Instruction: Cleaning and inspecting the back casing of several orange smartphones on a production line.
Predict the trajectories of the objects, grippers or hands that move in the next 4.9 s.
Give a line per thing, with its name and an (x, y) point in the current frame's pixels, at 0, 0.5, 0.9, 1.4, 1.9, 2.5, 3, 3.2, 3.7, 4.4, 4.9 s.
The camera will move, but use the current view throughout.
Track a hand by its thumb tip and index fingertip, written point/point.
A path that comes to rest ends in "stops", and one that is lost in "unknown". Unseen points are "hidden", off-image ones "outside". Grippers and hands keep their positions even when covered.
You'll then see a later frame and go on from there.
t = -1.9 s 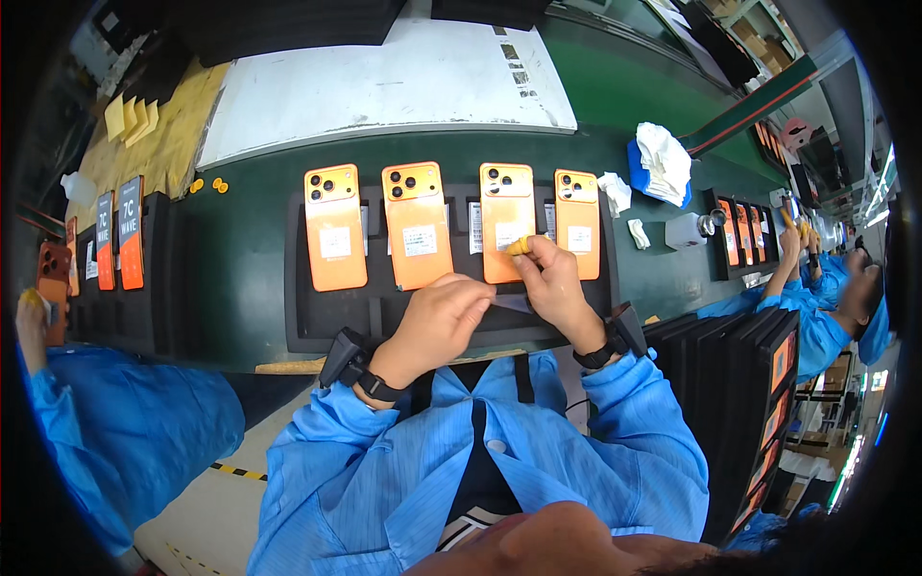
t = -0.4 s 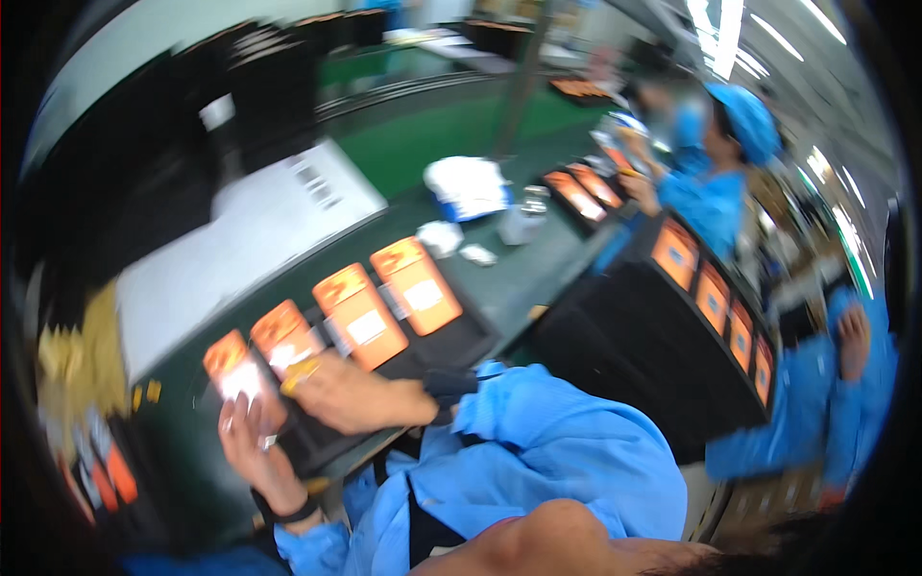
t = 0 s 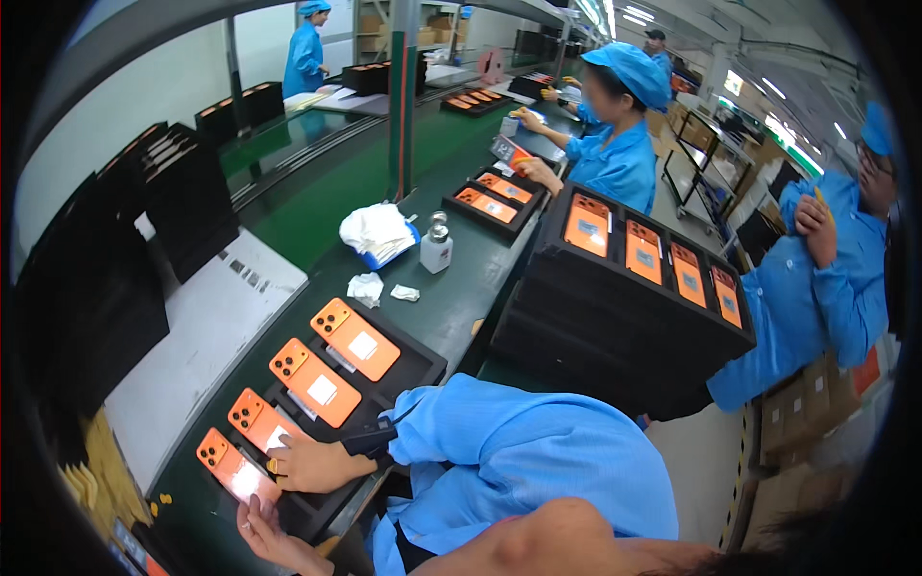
clear plastic protective films: hidden hidden hidden (336, 459) (323, 457) (220, 537) (218, 540) (224, 537) (299, 499) (256, 521) outside
left hand: (245, 507)/(240, 496) (247, 502)/(243, 490) (256, 503)/(248, 491) (330, 474)/(326, 469) (319, 466)/(316, 458) (231, 532)/(225, 521) (236, 540)/(230, 531) (236, 537)/(234, 528) (285, 508)/(270, 491) (261, 532)/(270, 524) outside
right hand: (297, 487)/(289, 482) (311, 476)/(304, 472) (306, 473)/(299, 467) (308, 436)/(304, 430) (299, 251)/(288, 240) (288, 480)/(274, 472) (288, 500)/(280, 501) (283, 495)/(274, 496) (244, 434)/(243, 435) (311, 553)/(299, 543) (336, 442)/(335, 435)

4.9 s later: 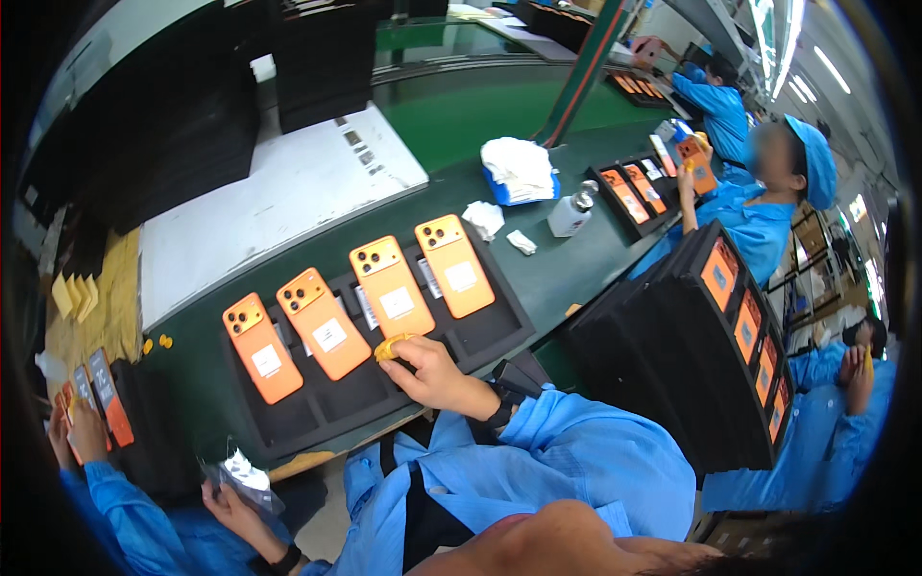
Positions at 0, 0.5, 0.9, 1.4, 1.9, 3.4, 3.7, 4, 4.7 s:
clear plastic protective films: (245, 480) (211, 479) (237, 483) stops
left hand: (219, 482)/(208, 476) (223, 481)/(186, 488) (478, 468)/(499, 423) (531, 549)/(559, 547) (549, 537)/(566, 531) (467, 463)/(631, 478) (440, 441)/(593, 443) (489, 510)/(537, 469) (349, 385)/(354, 377)

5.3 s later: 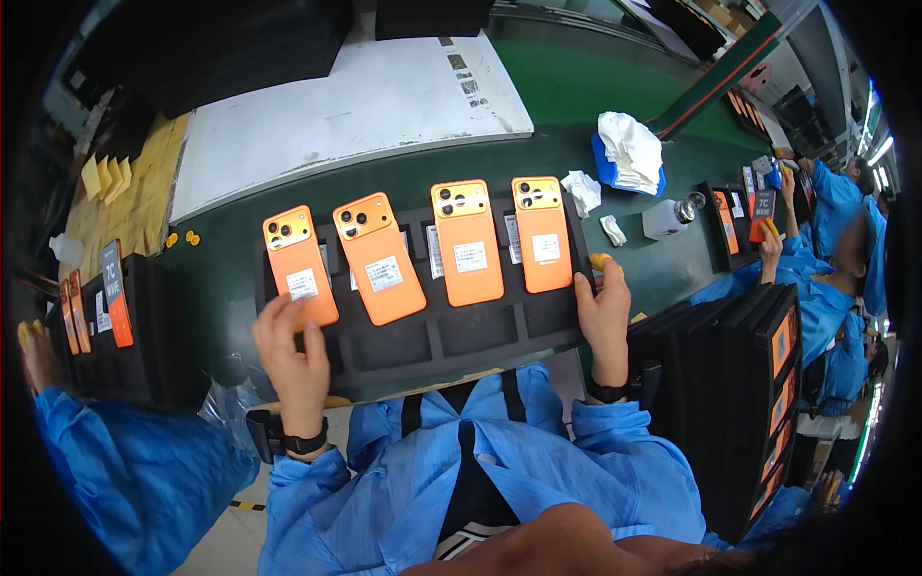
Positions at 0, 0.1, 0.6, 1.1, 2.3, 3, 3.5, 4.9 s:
small folded white wipe: (612, 230) (612, 230) (612, 230) (612, 230) (612, 230) (610, 224) (546, 205) (527, 202)
orange smartphone: (542, 235) (542, 235) (542, 235) (542, 235) (542, 235) (542, 235) (545, 260) (544, 264)
left hand: (310, 322)/(303, 304) (353, 326)/(350, 309) (438, 352)/(440, 339) (445, 353)/(444, 344) (439, 346)/(435, 343) (541, 363)/(544, 325) (545, 364)/(553, 320) (541, 360)/(550, 333)
right hand: (585, 275)/(596, 262) (582, 276)/(594, 263) (581, 284)/(593, 274) (585, 286)/(597, 270) (578, 289)/(587, 272) (611, 230)/(615, 225) (552, 219)/(556, 220) (540, 216)/(539, 208)

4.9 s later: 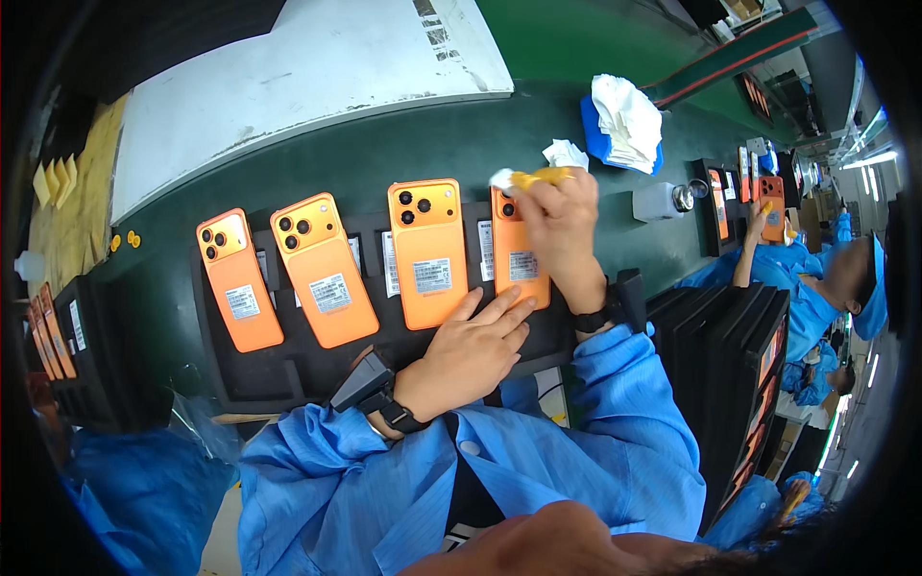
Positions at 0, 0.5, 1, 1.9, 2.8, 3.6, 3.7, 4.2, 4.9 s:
small folded white wipe: (504, 180) (528, 184) (501, 211) (544, 175) (561, 188) (502, 214) (534, 217) (494, 190) (534, 187)
right hand: (518, 194)/(518, 186) (531, 214)/(530, 209) (515, 228)/(517, 223) (548, 193)/(549, 194) (565, 207)/(560, 196) (531, 222)/(522, 216) (555, 221)/(545, 216) (519, 205)/(512, 199) (548, 200)/(547, 197)

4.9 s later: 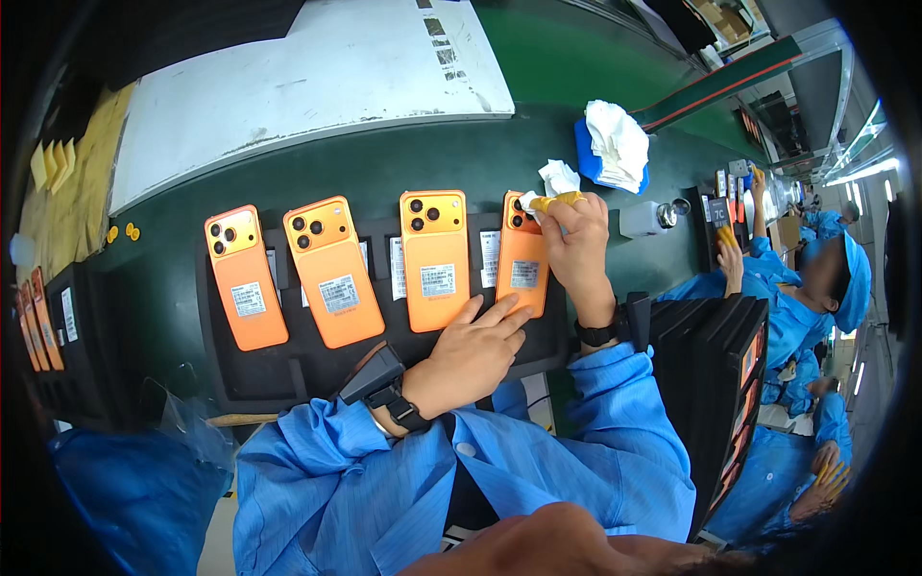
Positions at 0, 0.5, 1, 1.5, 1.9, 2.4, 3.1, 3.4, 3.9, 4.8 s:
small folded white wipe: (529, 202) (538, 209) (509, 197) (501, 203) (493, 208) (509, 210) (550, 195) (543, 193) (462, 204) (450, 230)
right hand: (540, 214)/(540, 211) (543, 221)/(544, 219) (522, 214)/(516, 205) (511, 225)/(512, 226) (505, 219)/(505, 219) (521, 223)/(520, 218) (551, 208)/(553, 212) (552, 205)/(555, 209) (490, 213)/(488, 210) (461, 223)/(460, 222)

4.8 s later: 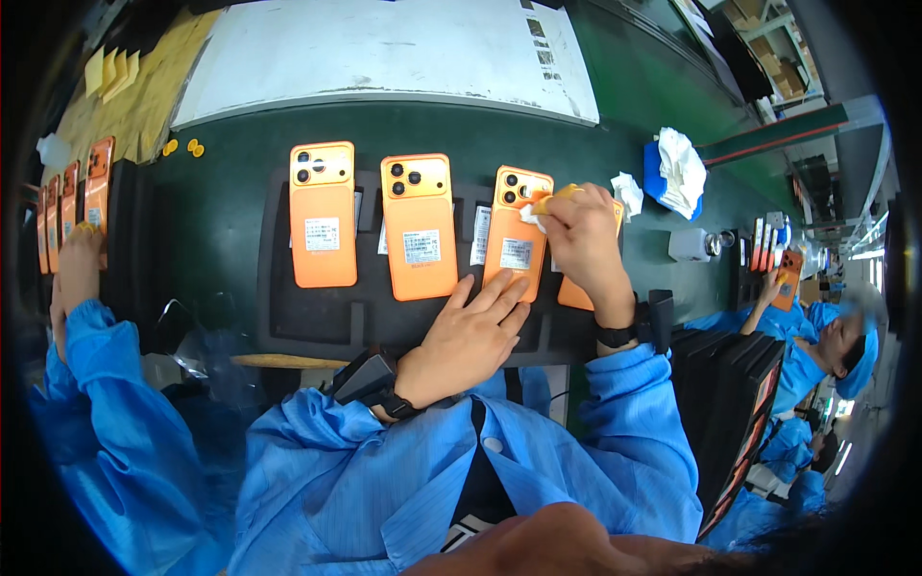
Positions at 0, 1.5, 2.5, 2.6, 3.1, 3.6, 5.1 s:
small folded white wipe: (532, 215) (513, 170) (498, 183) (509, 172) (510, 173) hidden (527, 186)
right hand: (544, 211)/(542, 210) (524, 192)/(528, 194) (506, 197)/(504, 192) (512, 191)/(512, 185) (522, 191)/(517, 186) (503, 212)/(508, 216) (540, 196)/(540, 191)

